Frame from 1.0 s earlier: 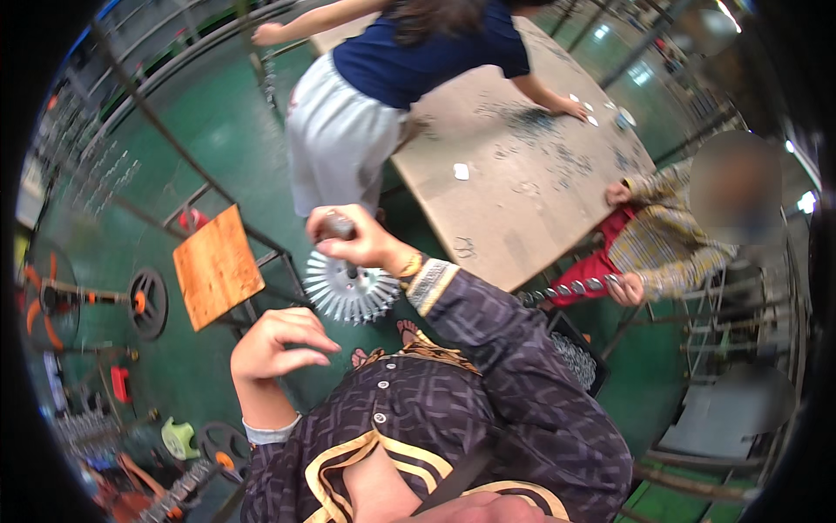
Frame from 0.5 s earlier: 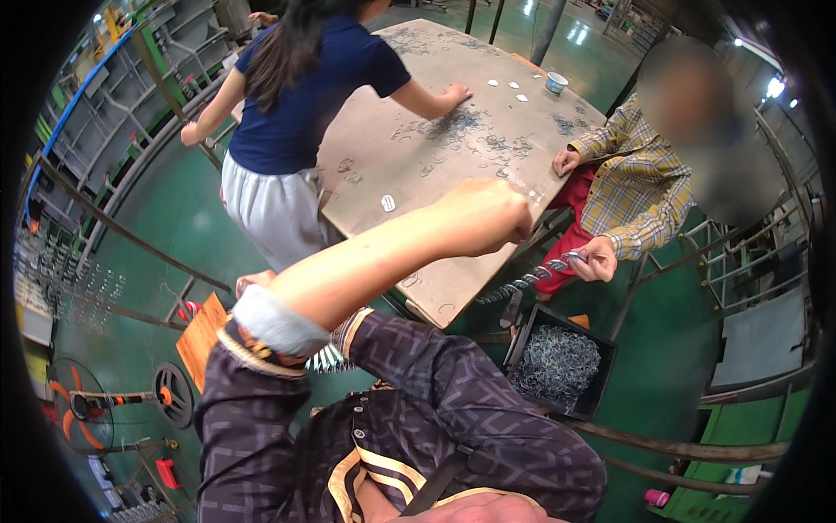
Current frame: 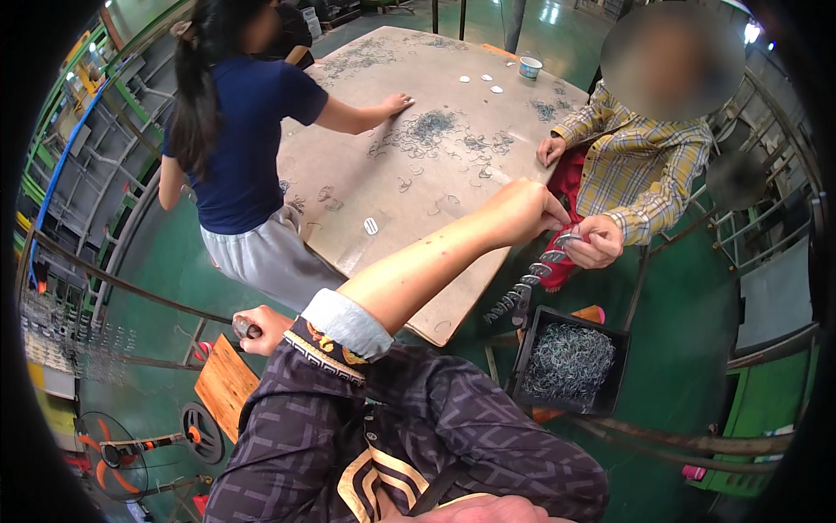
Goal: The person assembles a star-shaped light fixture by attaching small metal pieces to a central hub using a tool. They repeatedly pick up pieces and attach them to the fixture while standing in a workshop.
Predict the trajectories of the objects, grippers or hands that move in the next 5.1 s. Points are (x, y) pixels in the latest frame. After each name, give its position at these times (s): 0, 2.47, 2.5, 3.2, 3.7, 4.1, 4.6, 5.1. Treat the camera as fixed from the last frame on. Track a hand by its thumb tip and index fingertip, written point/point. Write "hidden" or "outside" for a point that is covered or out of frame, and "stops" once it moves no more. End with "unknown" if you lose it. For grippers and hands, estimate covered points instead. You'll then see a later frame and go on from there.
star-shaped spoked metal rack with handle: (246, 328) (291, 395) (289, 396) (280, 403) stops
chain of linked metal pieces: (536, 272) (139, 368) (146, 373) (275, 387) (341, 386) (362, 376) stops
right hand: (246, 343)/(248, 333) (260, 360)/(259, 357) (260, 362)/(260, 359) (255, 350)/(256, 348) stops

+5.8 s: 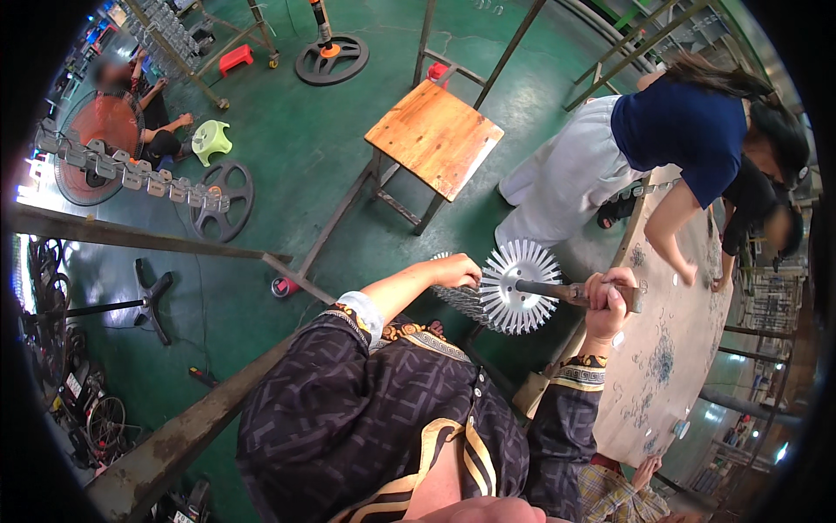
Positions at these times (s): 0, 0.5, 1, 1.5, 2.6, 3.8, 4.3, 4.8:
star-shaped spoked metal rack with handle: (517, 285) (514, 286) (516, 288) (519, 297) (525, 298) stops
chain of linked metal pieces: (137, 179) (137, 179) (137, 179) (137, 179) (67, 115) (156, 127) (377, 187) (445, 251)
left hand: (473, 286)/(477, 283) (473, 288)/(477, 284) (467, 282)/(473, 278) (161, 63)/(153, 62) unknown
right hand: (613, 288)/(608, 281) (613, 286)/(607, 278) (612, 283)/(606, 274) (605, 269)/(600, 267) (604, 264)/(599, 261) (607, 272)/(601, 269) (604, 276)/(597, 273) (600, 276)/(594, 273)

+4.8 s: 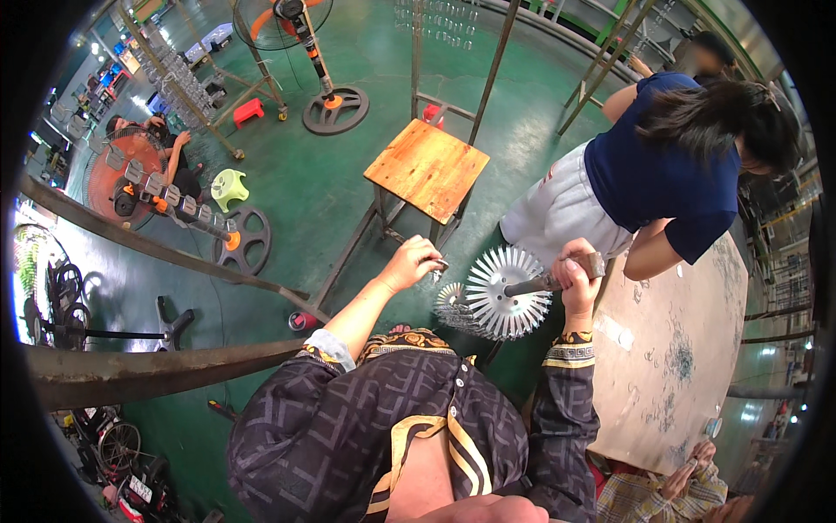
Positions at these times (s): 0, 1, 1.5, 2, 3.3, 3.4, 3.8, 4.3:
chain of linked metal pieces: (436, 267) (453, 301) (456, 309) hidden hidden hidden hidden hidden
chain of linked metal pieces: (170, 196) (170, 196) (170, 196) (170, 196) (110, 119) (108, 121) (125, 118) (219, 142)
left hand: (438, 266)/(437, 259) (454, 300)/(455, 293) (457, 302)/(459, 294) (418, 233)/(419, 223) unknown

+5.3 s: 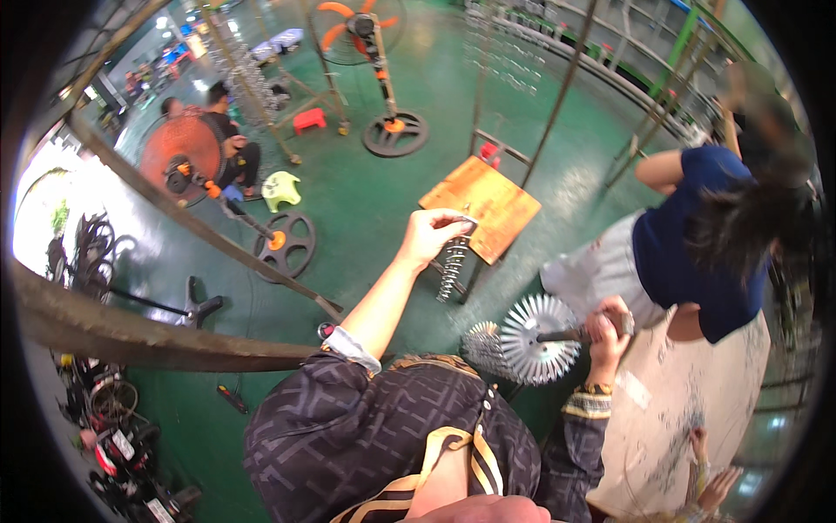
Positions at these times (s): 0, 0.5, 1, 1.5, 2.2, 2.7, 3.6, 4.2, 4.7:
chain of linked metal pieces: (453, 259) (473, 309) (480, 334) (480, 339) hidden hidden hidden hidden hidden
chain of linked metal pieces: hidden hidden hidden (640, 144) (640, 144) (640, 144) (582, 222) (507, 293) (487, 317)
left hand: (466, 227)/(469, 221) (481, 305)/(484, 300) (484, 326)/(487, 321) (486, 329)/(489, 323) (491, 289)/(497, 284) (587, 190)/(577, 173) (570, 242)/(570, 237) (504, 302)/(509, 297) (489, 321)/(494, 316)
right hand: (603, 317)/(600, 313) (596, 320)/(594, 316) (591, 321)/(590, 315) (589, 319)/(589, 315) (590, 319)/(588, 315) (589, 321)/(588, 317) (598, 333)/(596, 327) stops

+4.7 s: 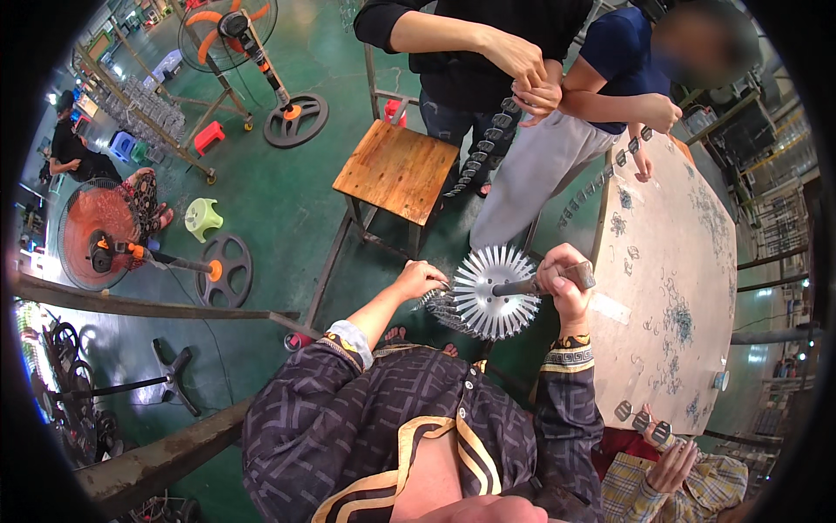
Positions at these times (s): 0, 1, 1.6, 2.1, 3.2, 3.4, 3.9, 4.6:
chain of linked metal pieces: (486, 145) (486, 145) (497, 206) (478, 209) (440, 284) (440, 286) (446, 288) hidden
chain of linked metal pieces: (598, 180) (598, 180) (598, 180) (598, 180) (598, 180) (598, 180) (598, 180) (453, 242)
left hand: (440, 286)/(444, 279) (453, 219)/(449, 207) (493, 161)/(487, 153) (482, 176)/(478, 167) (436, 277)/(439, 271) (437, 282)/(441, 276) (439, 283)/(445, 273) (455, 231)/(451, 224)

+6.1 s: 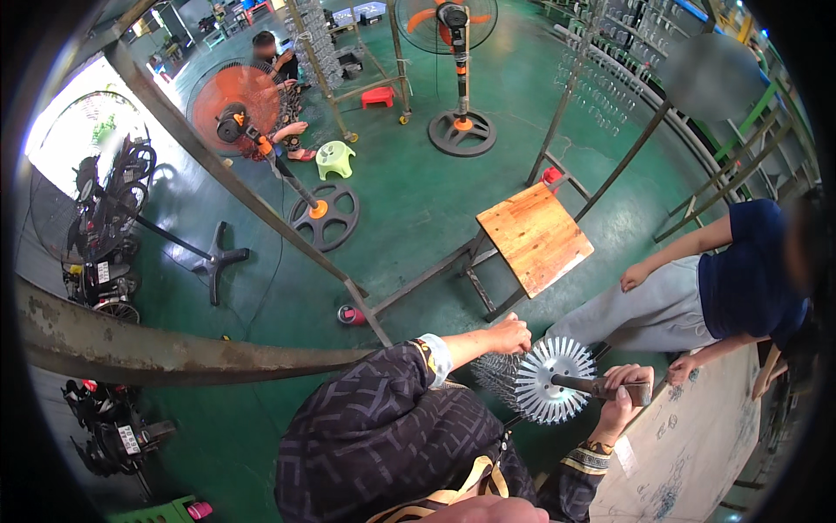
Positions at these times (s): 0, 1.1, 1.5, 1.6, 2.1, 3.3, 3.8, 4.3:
star-shaped spoked metal rack with handle: (554, 379) (555, 387) (560, 389) (562, 390) (559, 388) (562, 390) (563, 392) (577, 395)
left hand: (520, 356)/(524, 353) (506, 448)/(521, 451) (439, 514)/(458, 518) (424, 503)/(453, 509) outside outside outside (483, 502)/(506, 494)
right hand: (623, 388)/(629, 380) (635, 370)/(625, 371) (637, 367)/(627, 372) (638, 368)/(627, 374) (635, 372)/(626, 374) (640, 375)/(630, 378) (640, 376)/(631, 379) (627, 373)/(630, 373)

